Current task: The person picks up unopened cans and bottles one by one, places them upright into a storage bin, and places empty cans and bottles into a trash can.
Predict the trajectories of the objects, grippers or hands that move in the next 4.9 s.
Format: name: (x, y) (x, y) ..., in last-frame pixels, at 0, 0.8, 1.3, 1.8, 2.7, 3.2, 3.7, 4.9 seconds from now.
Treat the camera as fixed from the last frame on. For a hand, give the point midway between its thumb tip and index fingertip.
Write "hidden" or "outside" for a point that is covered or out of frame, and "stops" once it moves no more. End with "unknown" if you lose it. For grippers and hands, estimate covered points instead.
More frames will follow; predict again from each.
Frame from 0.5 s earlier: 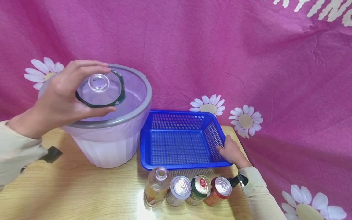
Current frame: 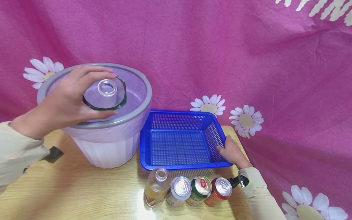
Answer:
clear plastic bottle with green label: (105, 93) (108, 98) (108, 97) (109, 100) (93, 116) stops
left hand: (120, 95) (124, 100) (122, 100) (123, 101) (124, 98) (123, 96) (123, 98) (128, 101)

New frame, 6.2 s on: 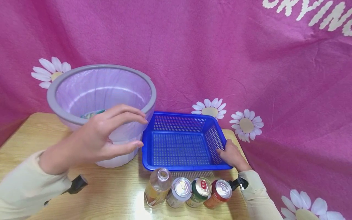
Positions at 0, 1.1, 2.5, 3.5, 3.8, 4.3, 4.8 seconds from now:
left hand: (148, 133) (160, 154) (170, 164) (174, 174) (176, 175) stops

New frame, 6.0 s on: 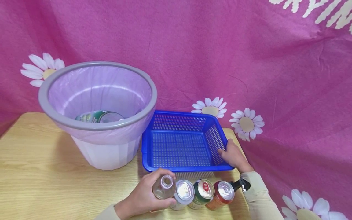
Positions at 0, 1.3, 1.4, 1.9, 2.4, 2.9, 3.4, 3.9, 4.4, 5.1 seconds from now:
clear bottle with gold and red label: (163, 190) (161, 187) (160, 186) (157, 183) (155, 181) (155, 179) (154, 175) (152, 175) (151, 174) (152, 169)
left hand: (177, 186) (176, 182) (175, 181) (172, 178) (171, 176) (170, 173) (170, 171) (169, 171) (169, 170) (171, 165)

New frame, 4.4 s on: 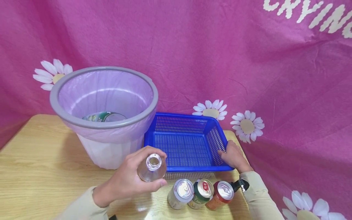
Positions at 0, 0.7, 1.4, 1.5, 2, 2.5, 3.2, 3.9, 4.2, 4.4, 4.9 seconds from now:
clear bottle with gold and red label: (151, 169) (152, 164) (152, 158) (152, 156) (151, 152) (152, 148) (157, 145) (155, 134) (153, 128) (153, 125) (156, 119)
left hand: (169, 167) (170, 162) (171, 157) (171, 156) (171, 152) (174, 149) (180, 145) (178, 135) (176, 131) (176, 128) (180, 122)

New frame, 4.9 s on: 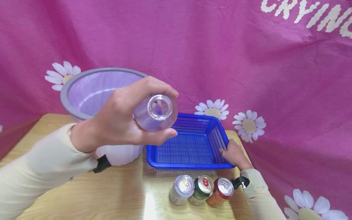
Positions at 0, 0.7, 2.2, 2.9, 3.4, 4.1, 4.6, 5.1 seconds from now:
clear bottle with gold and red label: (156, 112) (151, 96) (127, 81) (121, 83) (118, 85) (114, 84) (113, 86) (112, 87)
left hand: (178, 115) (172, 100) (148, 83) (141, 83) (135, 85) (131, 84) stops

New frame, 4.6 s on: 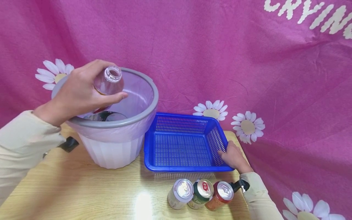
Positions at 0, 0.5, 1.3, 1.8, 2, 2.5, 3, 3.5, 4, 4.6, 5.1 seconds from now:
clear bottle with gold and red label: (108, 86) (108, 87) (110, 89) (111, 90) (112, 90) (119, 108) stops
left hand: (124, 85) (125, 87) (128, 91) (129, 92) (129, 92) (129, 92) (128, 91) (128, 91) (133, 95) (142, 101) (149, 107)

